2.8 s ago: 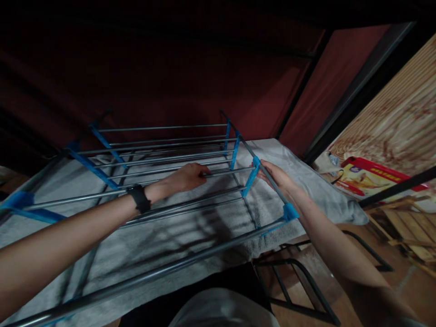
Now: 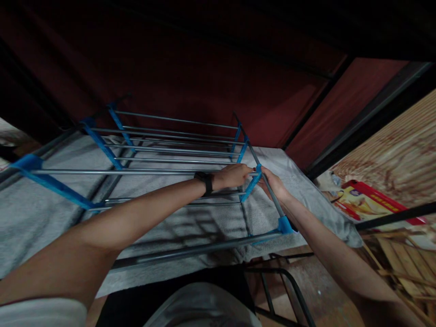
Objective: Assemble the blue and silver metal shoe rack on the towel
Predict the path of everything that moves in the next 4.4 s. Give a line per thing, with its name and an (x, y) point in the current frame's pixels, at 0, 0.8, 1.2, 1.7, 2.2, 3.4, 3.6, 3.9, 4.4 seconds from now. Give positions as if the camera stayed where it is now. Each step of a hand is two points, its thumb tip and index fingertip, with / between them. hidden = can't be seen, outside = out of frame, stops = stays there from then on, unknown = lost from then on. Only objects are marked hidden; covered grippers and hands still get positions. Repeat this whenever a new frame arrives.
blue and silver metal shoe rack: (181, 182) (179, 183) (180, 182) (175, 183) (164, 184) (177, 188) (177, 188) (174, 187) (173, 186)
silver metal rod: (153, 173) (180, 176) stops
left hand: (249, 176)/(252, 177) (19, 139)/(39, 154) (34, 146)/(57, 155) (41, 143)/(63, 157) (29, 210)/(43, 199) (98, 217)/(98, 211) (98, 215)/(97, 212) (98, 212)/(97, 212) (98, 211)/(96, 214)
right hand: (259, 167)/(255, 170) (258, 171)/(254, 172) (259, 171)/(254, 172) (259, 170)/(254, 172) (218, 190)/(212, 192) (119, 213)/(115, 214) (95, 215)/(96, 214) (93, 213)/(92, 214) (90, 209)/(92, 213)

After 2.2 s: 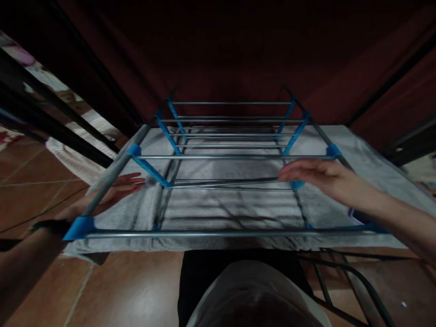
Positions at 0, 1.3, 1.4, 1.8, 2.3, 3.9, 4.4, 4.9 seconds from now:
blue and silver metal shoe rack: (232, 165) (231, 170) (231, 170) (228, 169) (227, 168) (216, 172) (228, 169) (230, 168)
silver metal rod: (232, 185) (237, 186) (237, 186) (236, 186) (234, 185) (222, 183) (235, 184) (236, 183)
left hand: (139, 183)/(142, 175) (173, 191)/(171, 187) (173, 190)/(170, 187) stops
right hand: (292, 172)/(284, 174) (186, 190)/(183, 190) (171, 190)/(171, 188) (169, 188)/(168, 188) (168, 185)/(169, 188) (164, 182)/(168, 185) stops

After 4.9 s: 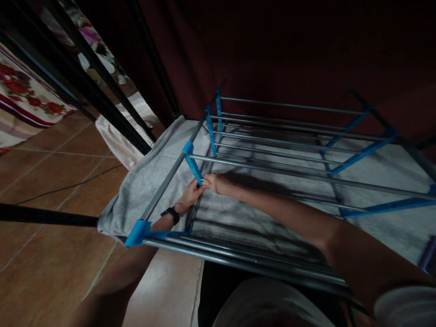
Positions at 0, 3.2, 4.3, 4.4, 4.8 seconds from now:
blue and silver metal shoe rack: (278, 180) (267, 171) (265, 175) stops
silver metal rod: (278, 196) (266, 194) (260, 194) stops
left hand: (207, 186)/(204, 186) (337, 215)/(344, 217) unknown
right hand: (203, 183)/(204, 185) (342, 217)/(342, 205) (341, 214)/(341, 206) stops

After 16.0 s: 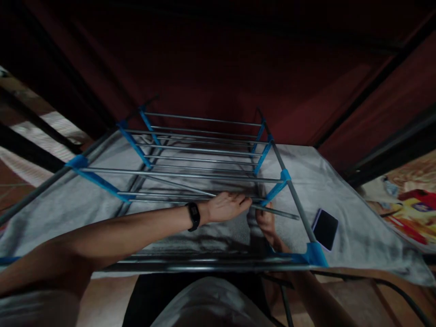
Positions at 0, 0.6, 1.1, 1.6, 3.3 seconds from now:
silver metal rod: (218, 196) (163, 197) (173, 196) (171, 196) (178, 193)
left hand: (238, 207)/(246, 205) (218, 195)/(229, 186) (224, 196)/(236, 188) (223, 197)/(236, 189) (234, 195)/(241, 185)

